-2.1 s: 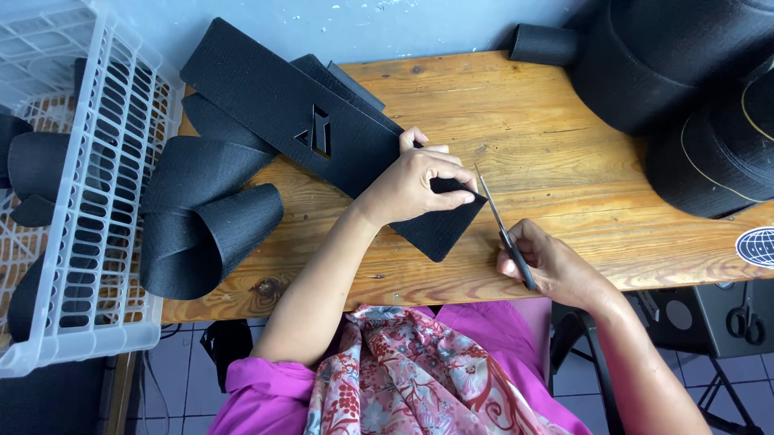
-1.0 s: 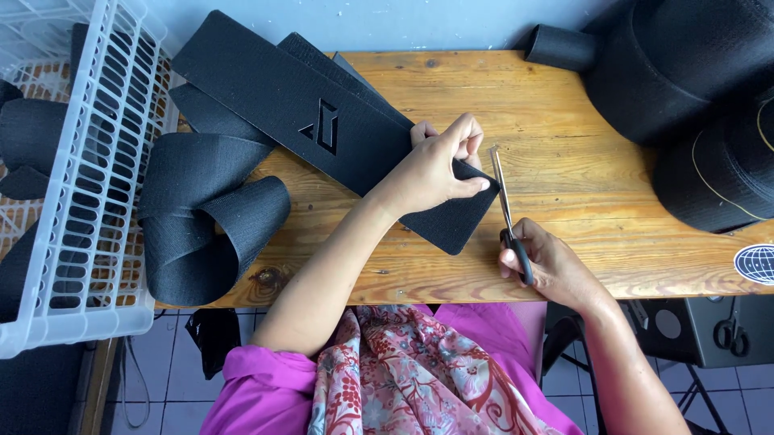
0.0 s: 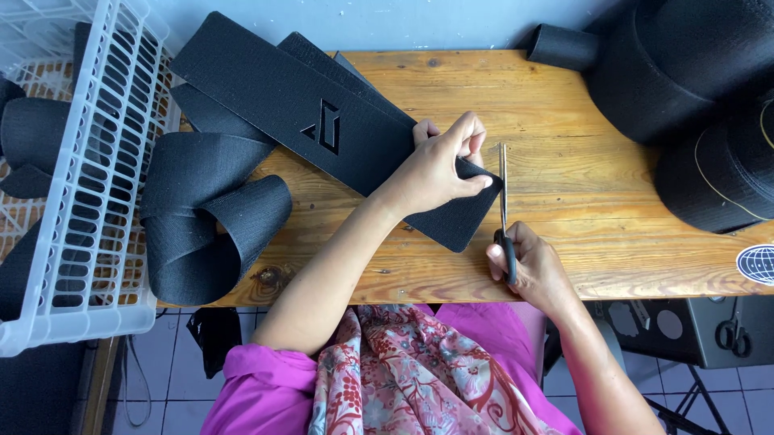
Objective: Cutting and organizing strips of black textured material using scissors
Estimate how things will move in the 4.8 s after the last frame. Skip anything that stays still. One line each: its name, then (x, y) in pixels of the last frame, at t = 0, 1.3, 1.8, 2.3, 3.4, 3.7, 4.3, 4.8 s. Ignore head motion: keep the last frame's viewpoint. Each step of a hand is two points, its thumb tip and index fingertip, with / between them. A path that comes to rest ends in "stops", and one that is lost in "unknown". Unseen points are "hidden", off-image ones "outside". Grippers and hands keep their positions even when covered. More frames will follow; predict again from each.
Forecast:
black-handled scissors: (504, 230) (534, 233) (524, 173) (504, 162) (481, 176) stops
flat black template with logo cutout: (335, 130) (344, 133) (351, 133) (336, 139) (314, 214) stops
short black textured strip: (335, 73) (344, 75) (349, 76) (343, 78) (368, 94) (441, 36) outside outside
left hand: (485, 183)/(476, 154) (488, 190)/(475, 162) (490, 188)/(477, 161) (494, 178)/(467, 160) (492, 161)/(496, 126) (469, 138)/(451, 103) (426, 113)/(415, 91) (323, 90)/(373, 40)
right hand: (486, 247)/(499, 254) (523, 258)/(550, 265) (527, 199)/(551, 174) (508, 172)/(516, 160) (508, 157)/(515, 151) (558, 64)/(571, 56) outside outside

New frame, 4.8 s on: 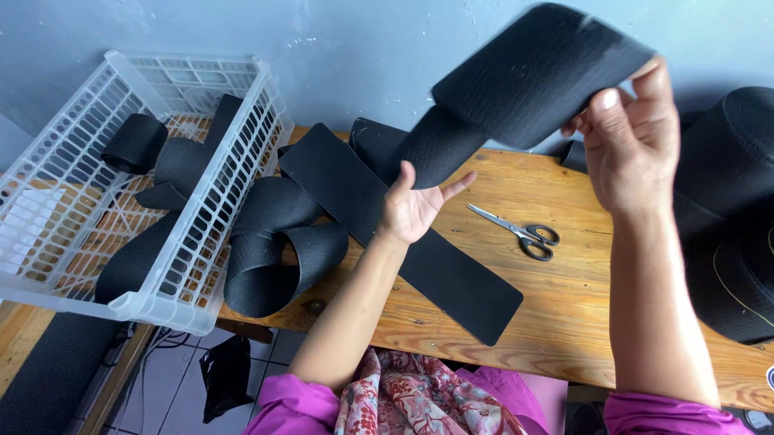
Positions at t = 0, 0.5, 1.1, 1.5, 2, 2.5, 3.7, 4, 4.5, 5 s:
flat black template with logo cutout: (411, 248) (411, 248) (411, 248) (411, 248) (411, 248) (411, 248) (411, 248) (398, 243) (441, 228) (510, 206)
short black textured strip: (508, 91) (358, 97) (92, 127) (106, 190) (100, 218) stops
long curled black textured strip: (276, 227) (276, 227) (276, 227) (276, 227) (269, 200) (268, 213) (278, 215) (287, 204) (324, 180) (302, 158)
left hand: (405, 162)/(446, 135) (362, 143)/(337, 108) (107, 145)/(76, 133) (108, 200)/(50, 157) (330, 265)/(326, 195) (359, 249)/(352, 200) (322, 274)/(287, 212) (325, 251)/(308, 210) (339, 209)/(265, 153) (401, 249)/(439, 213)
right hand: (604, 97)/(608, 76) (435, 174)/(439, 147) (431, 219)/(434, 213) (403, 224)/(418, 211) (390, 149)/(396, 147) (504, 92)/(499, 98) (425, 144)/(435, 139) (387, 210)/(406, 184) (428, 195)/(435, 190) (504, 178)/(499, 187)

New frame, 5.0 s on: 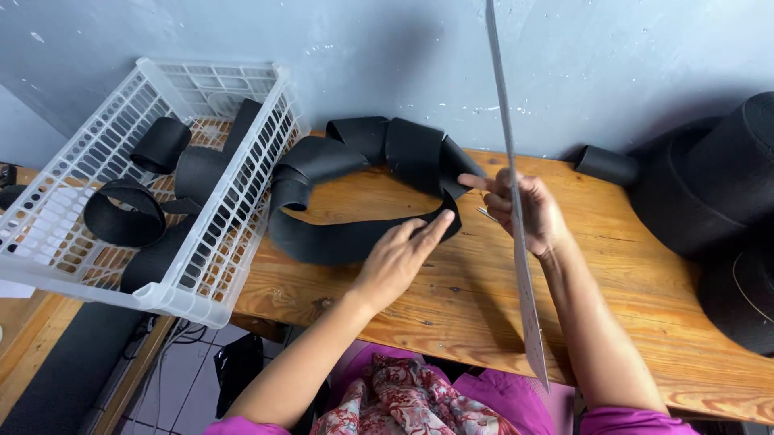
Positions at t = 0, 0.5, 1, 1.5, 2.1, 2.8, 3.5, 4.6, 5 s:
flat black template with logo cutout: (516, 205) (480, 223) (507, 246) (484, 271) (484, 257) (496, 231) (490, 224) (532, 215) (471, 261)
long curled black textured strip: (317, 160) (326, 171) (335, 181) (335, 165) (335, 166) (338, 166) (371, 166) (366, 151) (362, 169)
left hand: (411, 251)/(450, 216) (452, 242)/(460, 224) (443, 238)/(437, 208) (438, 223)/(450, 227) (447, 237)/(436, 233) (437, 212)/(446, 216) (513, 169)/(545, 163) outside (517, 143)/(526, 196)
right hand: (516, 181)/(511, 191) (484, 196)/(478, 200) (503, 232)/(497, 239) (458, 262)/(467, 255) (532, 246)/(535, 233) (632, 183)/(618, 178) (565, 177)/(570, 163) (658, 165)/(660, 164) (573, 208)/(564, 202)

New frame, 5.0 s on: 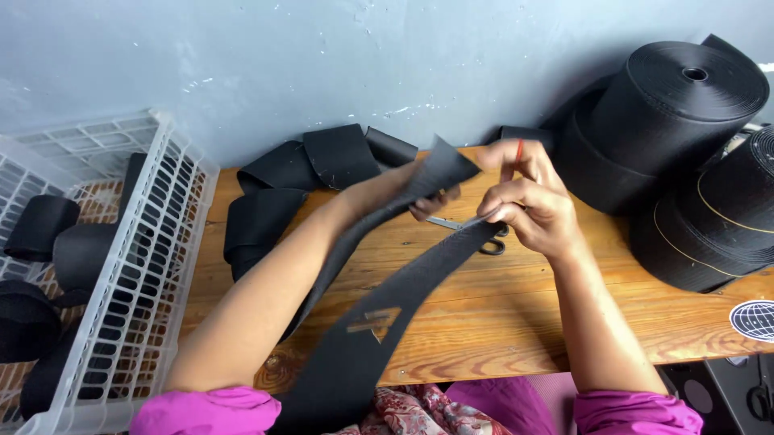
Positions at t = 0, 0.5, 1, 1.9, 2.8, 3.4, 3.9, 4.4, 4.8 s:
flat black template with logo cutout: (381, 317) (386, 319) (383, 320) (385, 317) (378, 320) (371, 317) (371, 321) (374, 324) (396, 271)
left hand: (428, 148)/(452, 198) (419, 167)/(447, 191) (420, 210)/(432, 198) (413, 211)/(412, 206) (403, 208)/(404, 196) (403, 211)/(401, 211) (405, 213)/(403, 214) (416, 218)/(415, 212) (392, 250)/(368, 243)
right hand: (489, 213)/(481, 207) (451, 188)/(450, 181) (447, 183)/(452, 169) (460, 211)/(448, 197) (449, 214)/(453, 195) (451, 222)/(456, 203) (449, 224)/(456, 209) (438, 215)/(444, 209) (500, 161)/(505, 163)

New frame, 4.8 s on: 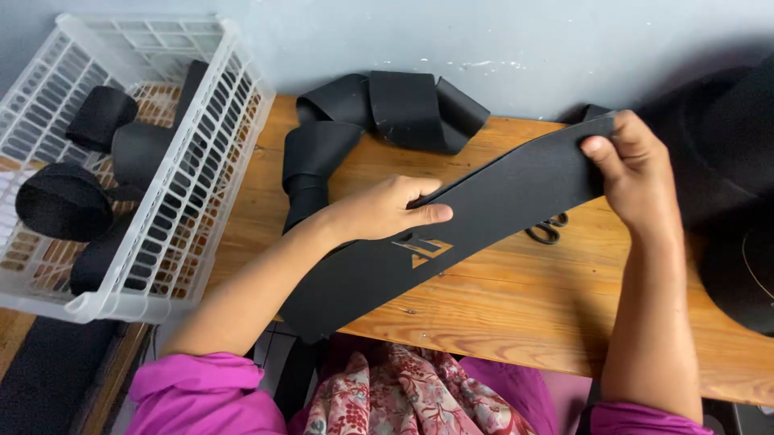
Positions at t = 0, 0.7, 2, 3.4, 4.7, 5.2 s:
flat black template with logo cutout: (441, 236) (498, 189) (531, 161) (514, 185) (534, 167) (553, 154)
long curled black textured strip: (317, 147) (324, 139) (296, 111) (271, 166) (283, 190) (284, 188)
left hand: (448, 213)/(421, 200) (360, 221)/(340, 208) (343, 173)/(351, 133) (366, 175)/(364, 175) (403, 177)/(401, 161) (428, 174)/(421, 176)
right hand: (587, 141)/(591, 143) (677, 121)/(689, 135) (726, 122)/(726, 135) (667, 151)/(664, 157) (702, 107)/(718, 108) (672, 90)/(690, 89)

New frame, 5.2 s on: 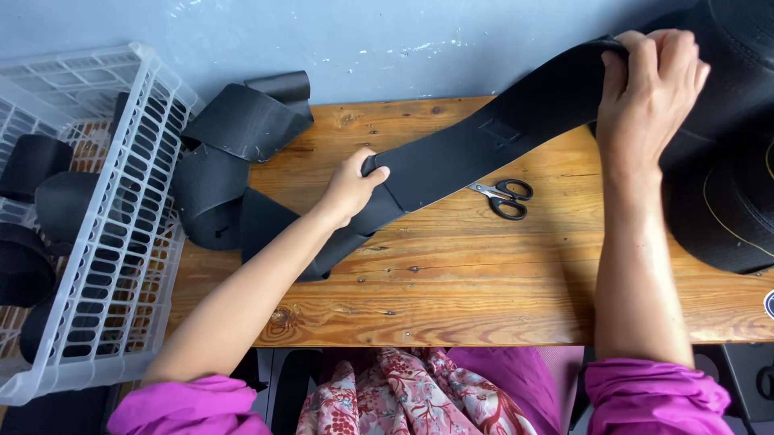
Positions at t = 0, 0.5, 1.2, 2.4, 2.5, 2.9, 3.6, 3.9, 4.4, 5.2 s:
flat black template with logo cutout: (504, 130) (520, 133) (532, 147) (540, 58) (514, 79) (461, 175) (477, 105) (489, 87) (493, 80) (457, 137)
long curled black textured strip: (236, 211) (242, 221) (241, 222) (305, 288) (304, 307) (236, 269) (307, 250) (331, 246) (350, 326) (347, 327)
left hand: (387, 169)/(380, 172) (411, 170)/(404, 172) (412, 178)/(408, 178) (328, 82)/(309, 82) (341, 141)/(325, 130) (432, 186)/(432, 175) (375, 190)/(366, 132) (287, 249)/(277, 205) (248, 379)/(250, 351) (437, 204)/(428, 170)
right hand: (606, 48)/(624, 43) (620, 36)/(631, 6) (615, 40)/(611, 8) unknown

